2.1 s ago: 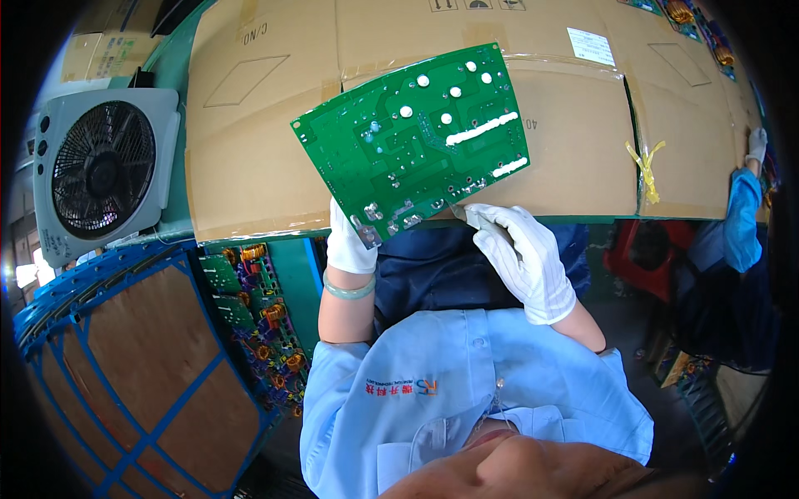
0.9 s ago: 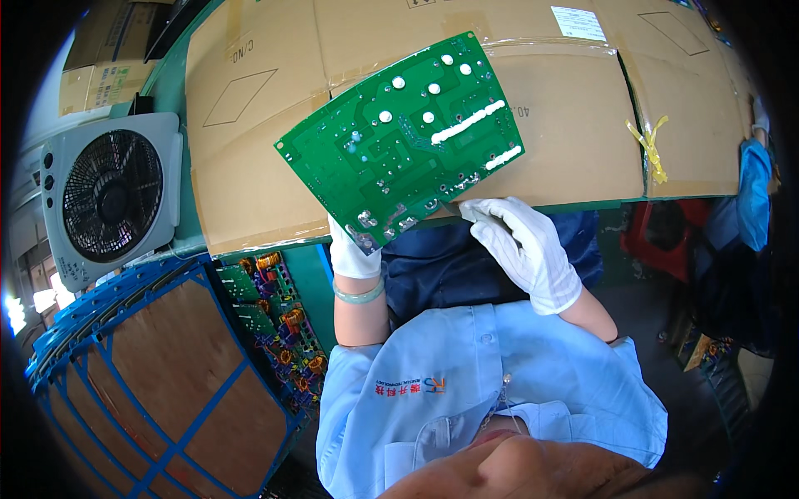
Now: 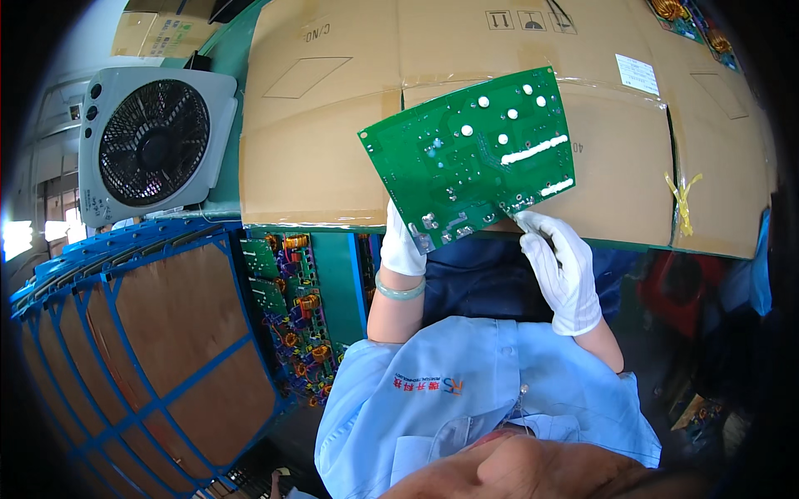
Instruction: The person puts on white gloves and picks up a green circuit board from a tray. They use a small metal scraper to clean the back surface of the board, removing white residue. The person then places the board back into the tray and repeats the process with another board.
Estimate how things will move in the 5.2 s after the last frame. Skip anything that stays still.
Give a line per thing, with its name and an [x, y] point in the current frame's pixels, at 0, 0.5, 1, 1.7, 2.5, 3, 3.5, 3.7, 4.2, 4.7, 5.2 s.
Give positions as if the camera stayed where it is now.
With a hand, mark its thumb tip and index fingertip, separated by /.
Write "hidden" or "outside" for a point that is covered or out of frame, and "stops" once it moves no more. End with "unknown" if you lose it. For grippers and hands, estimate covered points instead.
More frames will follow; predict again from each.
green circuit board with copper coil: [471, 155] [475, 155] [477, 159] [451, 155] [443, 158] [455, 159] [460, 166] [463, 163] [463, 164] [463, 169] [463, 179]
small metal scraper: [519, 221] [487, 233] [606, 224] [690, 249] [692, 250] [623, 186] [607, 200] [609, 199] [612, 201] stops
left hand: [408, 182]/[426, 161] [410, 173]/[438, 159] [413, 170]/[438, 155] [417, 211]/[415, 194] [422, 214]/[410, 194] [408, 209]/[403, 185] [420, 211]/[411, 189] [422, 210]/[416, 188] [414, 214]/[409, 189] [397, 216]/[400, 195] [406, 215]/[404, 195]
right hand: [523, 237]/[528, 219] [494, 252]/[497, 212] [611, 242]/[610, 220] [689, 268]/[695, 258] [693, 268]/[695, 258] [591, 191]/[583, 166] [573, 205]/[566, 191] [574, 205]/[568, 190] [575, 206]/[569, 188] [576, 208]/[572, 187] [576, 210]/[573, 196]

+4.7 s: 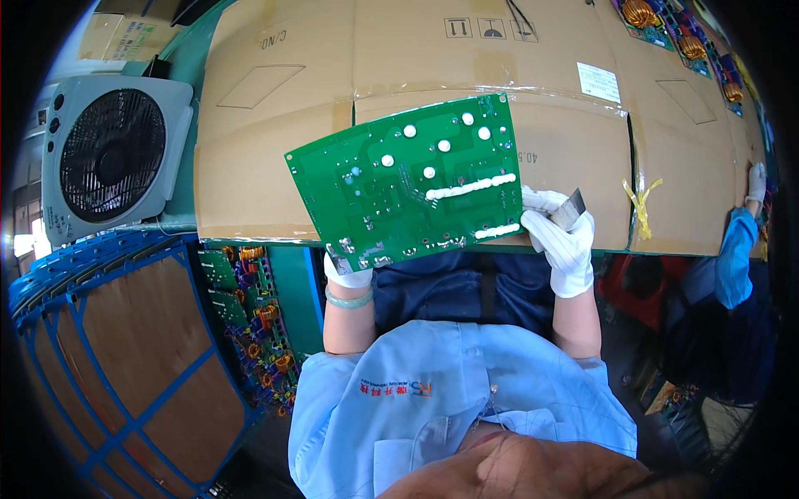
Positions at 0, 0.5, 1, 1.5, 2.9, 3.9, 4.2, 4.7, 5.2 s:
green circuit board with copper coil: [407, 180] [407, 190] [406, 191] [407, 188] [423, 178] [403, 200] [397, 199] [404, 199] [408, 199]
small metal scraper: [567, 212] [567, 215] [565, 216] [567, 220] [574, 199] [468, 293] [458, 296] [465, 291] [478, 287]
left hand: [343, 228]/[346, 206] [353, 226]/[351, 205] [353, 225]/[351, 203] [349, 226]/[348, 203] [358, 196]/[368, 174] [409, 280]/[415, 250] [400, 280]/[408, 256] [414, 287]/[427, 263] [406, 287]/[430, 263]
right hand: [524, 218]/[520, 197] [524, 221]/[521, 206] [523, 222]/[521, 206] [525, 223]/[521, 205] [534, 207]/[531, 181] [466, 307]/[480, 273] [451, 312]/[466, 286] [464, 299]/[477, 284] [466, 303]/[482, 281]

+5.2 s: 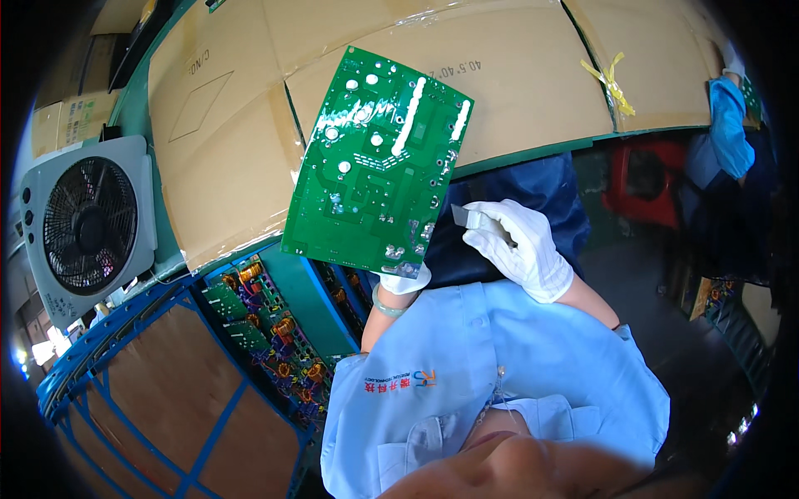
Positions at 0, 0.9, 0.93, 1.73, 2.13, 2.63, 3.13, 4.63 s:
green circuit board with copper coil: [376, 162] [361, 137] [359, 138] [338, 144] [343, 143] [354, 150] [358, 150] hidden
small metal scraper: [472, 218] [525, 132] [522, 128] [507, 123] [517, 132] [520, 130] [517, 131] [442, 115]
left hand: [404, 252]/[419, 218] [303, 200]/[316, 173] [303, 199]/[316, 173] [299, 210]/[300, 183] unknown
right hand: [465, 239]/[474, 211] [489, 134]/[491, 91] [489, 128]/[491, 89] [471, 139]/[449, 121] [478, 149]/[464, 133] [489, 140]/[477, 131] [483, 140]/[473, 131] [466, 130]/[463, 103]

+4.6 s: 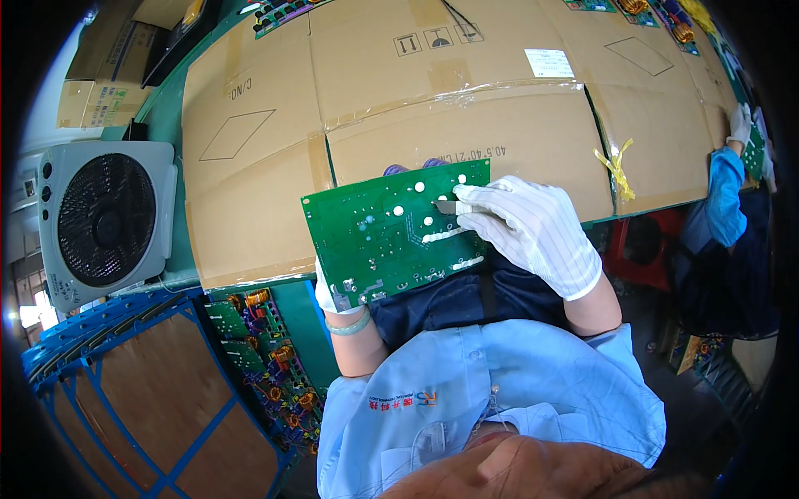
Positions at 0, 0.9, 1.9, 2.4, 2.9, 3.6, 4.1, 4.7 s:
green circuit board with copper coil: hidden hidden [409, 219] [407, 220] [386, 232] [376, 223] stops
small metal scraper: [454, 207] [516, 185] [539, 171] [538, 172] [538, 187] [516, 217] stops
right hand: [473, 223]/[473, 198] [496, 191]/[500, 145] [512, 176]/[519, 159] [511, 177]/[518, 159] [508, 191]/[499, 180] [487, 227]/[478, 217] stops

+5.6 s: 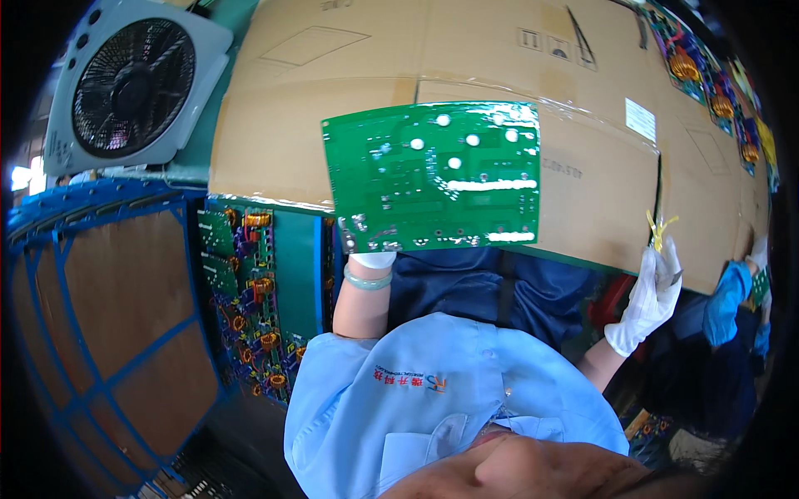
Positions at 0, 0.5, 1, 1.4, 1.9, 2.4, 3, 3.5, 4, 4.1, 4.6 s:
green circuit board with copper coil: [433, 177] [450, 171] [399, 184] [328, 235] [272, 284] [270, 297] [295, 310] [295, 309] [297, 312] [296, 316] [296, 310]
small metal scraper: [673, 279] [607, 209] [609, 197] [617, 182] [625, 176] hidden hidden hidden hidden [632, 181] [633, 241]
left hand: [365, 197]/[380, 178] [383, 198]/[393, 179] [367, 209]/[372, 196] [305, 264]/[302, 251] [276, 314]/[269, 304] [286, 274]/[278, 280] [313, 277]/[300, 287] [314, 277]/[301, 286] [315, 281]/[301, 289] [314, 284]/[297, 293] [304, 226]/[270, 218]
right hand: [659, 255]/[664, 246] [592, 208]/[598, 197] [597, 196]/[601, 186] [605, 186]/[608, 177] [605, 181]/[612, 170] [614, 169]/[620, 160] [614, 179]/[620, 171] [614, 179]/[620, 169] [614, 178]/[622, 169] [613, 179]/[620, 170] [624, 220]/[628, 201]

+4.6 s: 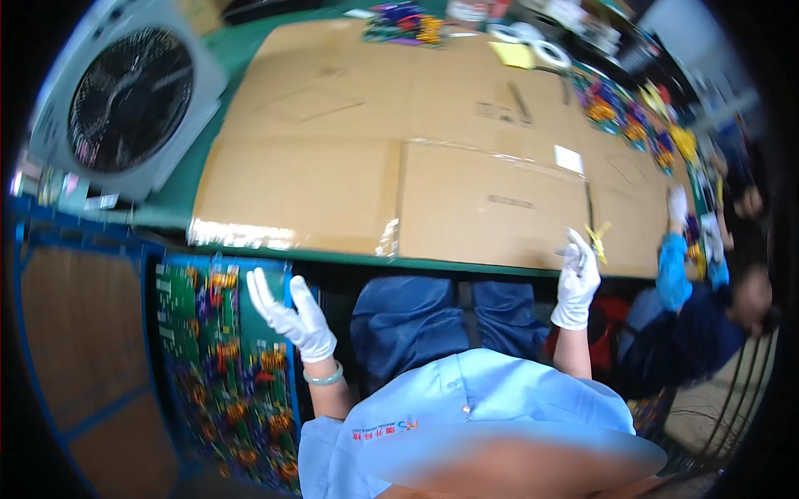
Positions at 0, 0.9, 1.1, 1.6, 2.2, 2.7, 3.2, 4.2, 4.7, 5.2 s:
small metal scraper: [582, 262] [602, 290] [603, 291] [607, 319] [607, 320] [605, 324] [607, 325] [606, 275] hidden hidden
green circuit board with copper coil: [598, 102] [598, 102] [598, 102] [598, 102] [598, 102] [598, 102] [598, 102] [598, 102] [598, 102] [612, 115]
left hand: [297, 280]/[263, 271] [418, 231]/[393, 190] [460, 248]/[435, 194] [572, 269]/[585, 208] [557, 356]/[579, 329] [576, 265]/[581, 211] [570, 309]/[583, 273] [398, 242]/[397, 227] [364, 220]/[365, 212] [373, 218]/[373, 210]
right hand: [572, 247]/[573, 233] [598, 274]/[598, 266] [599, 276]/[599, 269] [604, 298]/[608, 290] [604, 304]/[612, 293] [600, 306]/[604, 297] [604, 304]/[607, 295] [596, 257]/[596, 247] [609, 127]/[622, 114] [600, 136]/[619, 128]

